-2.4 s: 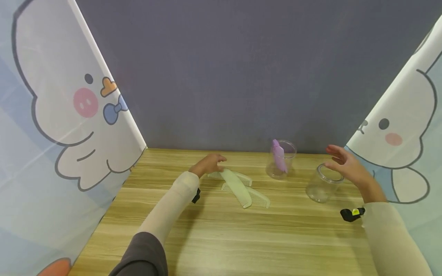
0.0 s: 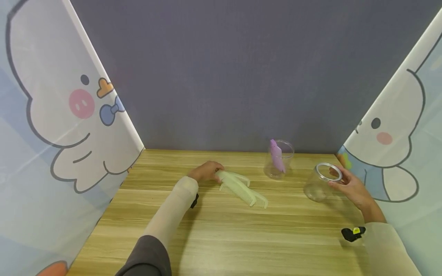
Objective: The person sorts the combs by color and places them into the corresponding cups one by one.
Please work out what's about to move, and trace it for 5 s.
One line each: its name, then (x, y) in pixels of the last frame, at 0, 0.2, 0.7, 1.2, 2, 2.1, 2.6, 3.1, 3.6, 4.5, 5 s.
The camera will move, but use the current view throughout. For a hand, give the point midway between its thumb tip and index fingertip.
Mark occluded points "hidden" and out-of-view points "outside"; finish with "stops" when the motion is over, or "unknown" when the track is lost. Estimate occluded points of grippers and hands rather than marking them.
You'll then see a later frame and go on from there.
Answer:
pale green comb: (237, 187) (238, 187) (243, 185) (249, 180) (268, 166) (270, 164) (282, 160) (292, 161) (301, 163) (322, 178) (322, 178)
left hand: (222, 179) (223, 179) (227, 179) (232, 175) (249, 166) (252, 165) (264, 162) (275, 162) (286, 161) (306, 156) (278, 164)

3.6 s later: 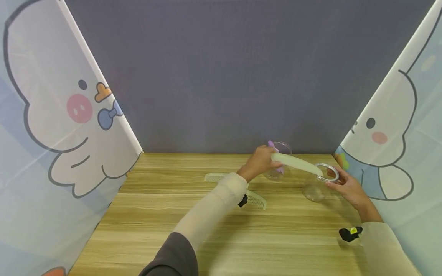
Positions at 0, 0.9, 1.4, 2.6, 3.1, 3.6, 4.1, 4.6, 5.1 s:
pale green comb: (298, 163) (318, 178) stops
left hand: (283, 162) (302, 157) (275, 165) (226, 172) (214, 180) (210, 180) (209, 181) (210, 178) (214, 178)

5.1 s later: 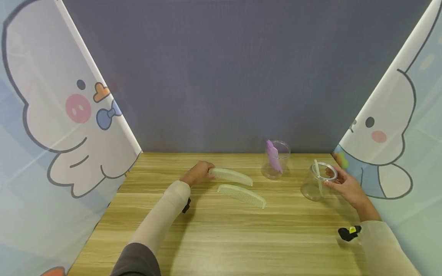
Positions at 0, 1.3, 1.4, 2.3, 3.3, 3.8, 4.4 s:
pale green comb: (231, 175) (255, 171) (258, 170) (279, 161) (296, 161) (306, 164) (316, 174)
left hand: (214, 178) (232, 174) (236, 173) (261, 163) (281, 160) (297, 157) (313, 161)

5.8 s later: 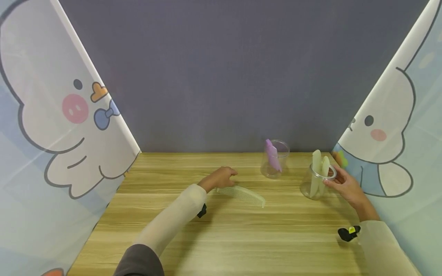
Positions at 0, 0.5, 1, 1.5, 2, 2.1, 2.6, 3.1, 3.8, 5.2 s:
pale green comb: (242, 192) (242, 192) (242, 193) (242, 193) (243, 192) (243, 191) (245, 190) (248, 189) (261, 177) (294, 160)
left hand: (237, 182) (227, 192) (224, 193) (224, 194) (224, 194) (224, 194) (228, 190) (231, 188) (243, 176) (278, 160)

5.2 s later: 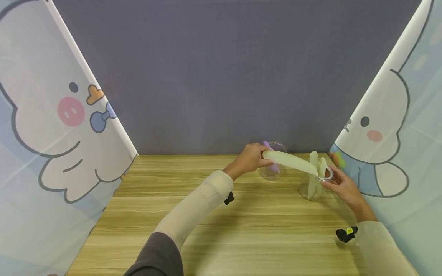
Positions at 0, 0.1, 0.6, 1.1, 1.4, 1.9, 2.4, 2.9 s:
pale green comb: (291, 161) (294, 161) (304, 161) (312, 161) (315, 162) (317, 164) (319, 167) (320, 168)
left hand: (275, 161) (277, 161) (292, 154) (307, 150) (312, 149) (319, 149) (321, 151) (325, 151)

